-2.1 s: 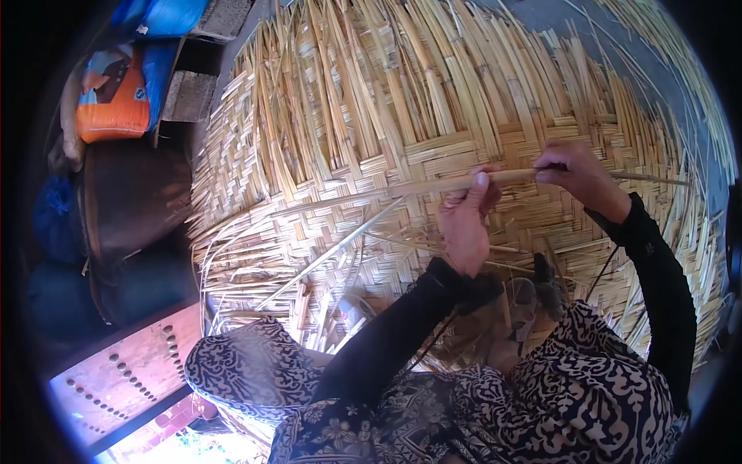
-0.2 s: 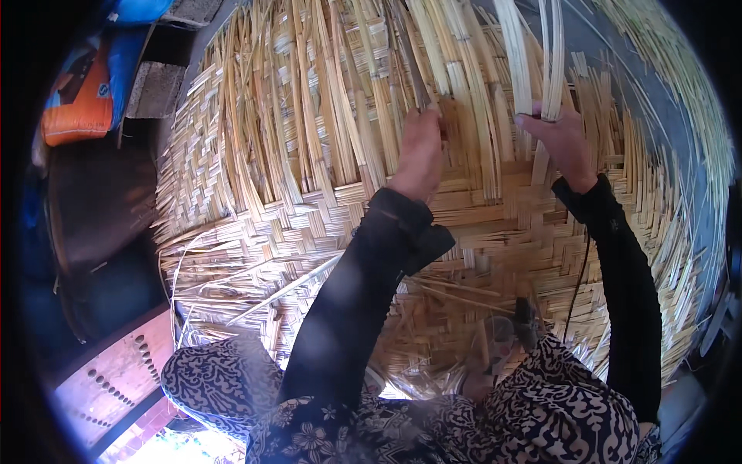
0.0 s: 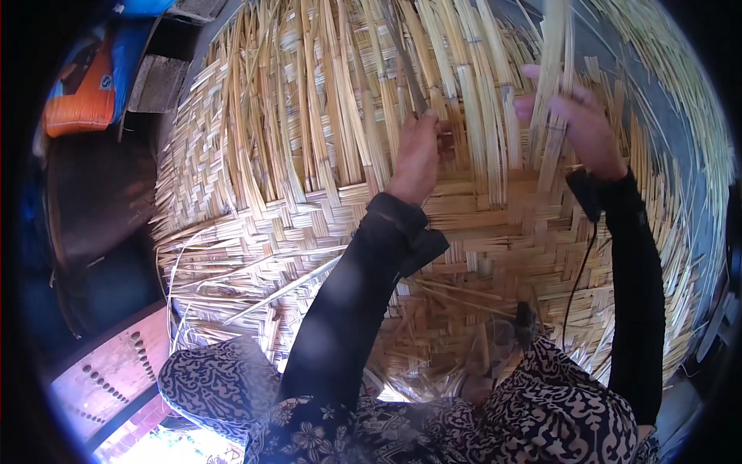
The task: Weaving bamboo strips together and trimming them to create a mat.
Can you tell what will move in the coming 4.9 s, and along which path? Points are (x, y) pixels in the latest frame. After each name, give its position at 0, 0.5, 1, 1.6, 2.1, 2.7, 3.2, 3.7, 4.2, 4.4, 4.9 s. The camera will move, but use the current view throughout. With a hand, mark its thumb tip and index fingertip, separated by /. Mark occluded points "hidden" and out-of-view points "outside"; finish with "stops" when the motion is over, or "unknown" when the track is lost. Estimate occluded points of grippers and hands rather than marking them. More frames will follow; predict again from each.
long flat bamboo weaving strip: (420, 107) (439, 123) (388, 148) (396, 136) (393, 161) (434, 162) (450, 157) (437, 159) (457, 159) (462, 156) (470, 157)
left hand: (431, 114)/(437, 118) (451, 130)/(462, 123) (426, 141)/(421, 137) (417, 122)/(408, 130) (438, 151)/(433, 151) (500, 174)/(490, 173) (577, 162)/(568, 155) (565, 126)/(554, 128) (562, 164)/(569, 153) (609, 170)/(621, 159) (633, 166)/(632, 163)
right hand: (551, 91)/(524, 77) (517, 47)/(481, 38) (572, 143)/(565, 129) (551, 139)/(557, 140) (568, 158)/(575, 158) (621, 164)/(616, 170) (645, 144)/(627, 134) (587, 134)/(584, 130) (625, 163)/(624, 158) (660, 157)/(642, 154) (657, 122)/(641, 121)

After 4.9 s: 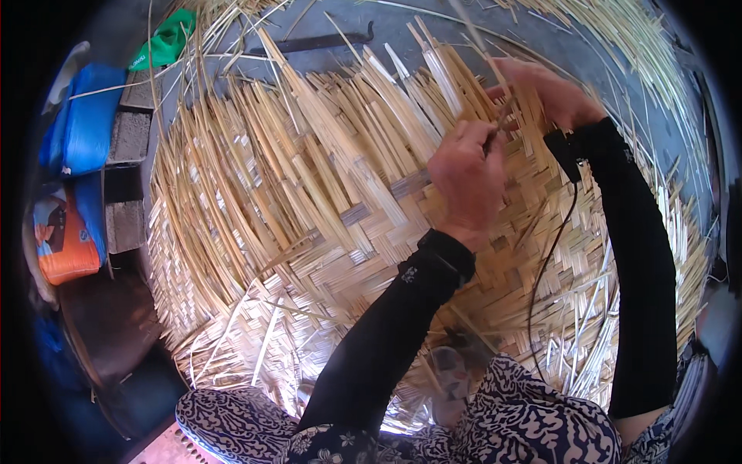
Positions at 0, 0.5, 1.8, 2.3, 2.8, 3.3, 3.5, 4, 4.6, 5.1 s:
long flat bamboo weaving strip: (336, 223) (330, 230) (268, 271) (235, 311) (210, 325) (221, 298) (252, 88) (282, 139) hidden hidden
left hand: (496, 139)/(491, 137) (472, 146)/(474, 144) (174, 377)/(174, 365) (232, 314)/(245, 309) (191, 331)/(191, 326) (213, 297)/(224, 291) (213, 267)/(228, 253) (242, 254)/(242, 244) (246, 249)/(243, 252) (251, 245)/(242, 244)
right hand: (507, 67)/(495, 79) (507, 113)/(496, 102) (449, 234)/(444, 213) (382, 305)/(373, 285) (247, 288)/(251, 279) (272, 274)/(272, 265) (267, 226)/(272, 222) (264, 213)/(276, 213) (251, 220)/(256, 206) (244, 226)/(248, 220)

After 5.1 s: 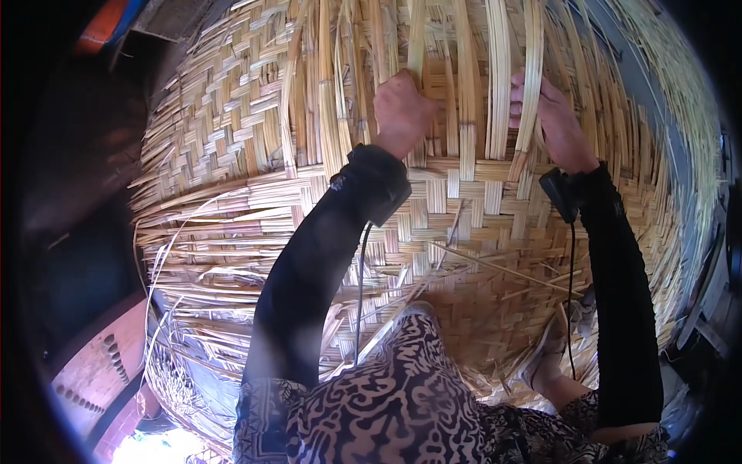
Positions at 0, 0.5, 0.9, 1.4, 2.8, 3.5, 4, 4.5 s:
long flat bamboo weaving strip: hidden hidden (459, 73) (379, 118) (247, 161) (376, 60) (386, 112) (246, 153)
left hand: (440, 105)/(418, 94) (417, 68)/(443, 71) (458, 63)/(467, 66) (389, 133)/(379, 143) (234, 148)/(249, 135) (287, 106)/(295, 105) (336, 82)/(353, 88) (234, 128)/(232, 124)
right hand: (525, 89)/(510, 84) (519, 87)/(507, 80) (512, 98)/(496, 87) (524, 132)/(508, 108) (360, 155)/(366, 143) (379, 92)/(383, 107) (388, 93)/(387, 96) (390, 120)/(386, 111)

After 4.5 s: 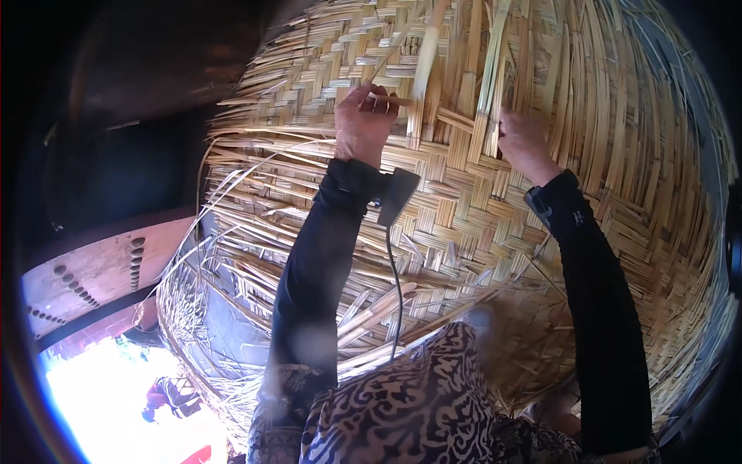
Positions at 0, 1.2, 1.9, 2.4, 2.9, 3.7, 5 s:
long flat bamboo weaving strip: (400, 103) (427, 140) stops
left hand: (363, 82)/(361, 78) (393, 110)/(398, 99) (478, 119)/(478, 93) (486, 123)/(482, 99) (529, 121)/(524, 102) (538, 127)/(542, 114) (538, 274)/(552, 255)
right hand: (507, 131)/(506, 122) (503, 129)/(497, 102) (491, 113)/(504, 113) (614, 164)/(607, 157) (586, 86)/(574, 88) (644, 76)/(628, 53) (596, 353)/(599, 344)

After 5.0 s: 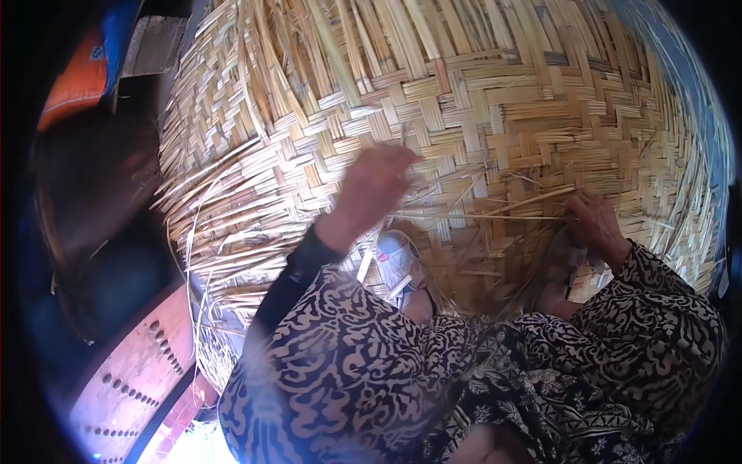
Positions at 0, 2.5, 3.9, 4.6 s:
long golden bamboo strip: hidden hidden (314, 312) (311, 333)
left hand: (420, 177)/(419, 153) (243, 333)/(242, 304) (212, 281)/(224, 266) (307, 347)/(298, 345)
right hand: (572, 224)/(570, 213) (396, 128)/(386, 122) (346, 290)/(335, 286) (306, 250)/(283, 251)

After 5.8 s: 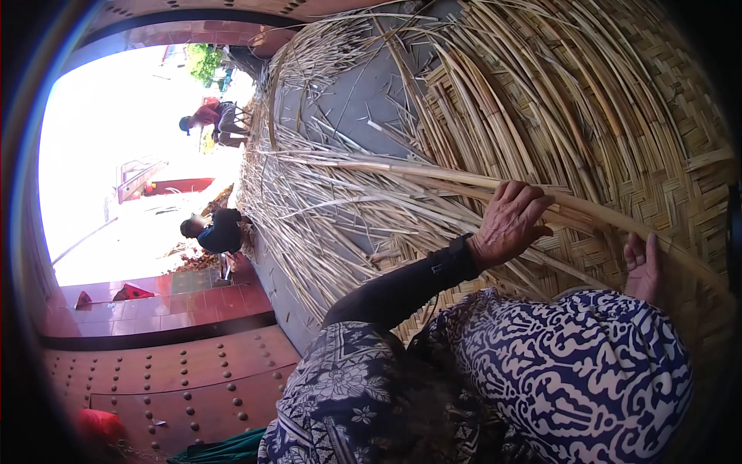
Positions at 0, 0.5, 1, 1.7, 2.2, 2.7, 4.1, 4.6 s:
long golden bamboo strip: (504, 187) (497, 172) (499, 163) (500, 108) stops
pale narrow bamboo strip: hidden (458, 206) (464, 181) (458, 135) stops
long tan bamboo strip: hidden hidden hidden hidden (397, 194) (355, 139) (504, 197) (522, 252)
left hand: (546, 232)/(551, 200) (453, 214)/(461, 205) (429, 166)/(417, 151) (419, 169)/(419, 158) (412, 188)/(411, 191) (341, 142)/(345, 164) (529, 208)/(539, 224) (431, 201)/(427, 200)
right hand: (653, 236)/(646, 224) (627, 242)/(619, 231) (644, 250)/(650, 230) (630, 248)/(632, 230) (621, 254)/(621, 239) (600, 261)/(599, 238) (675, 251)/(675, 232) (633, 247)/(627, 243)

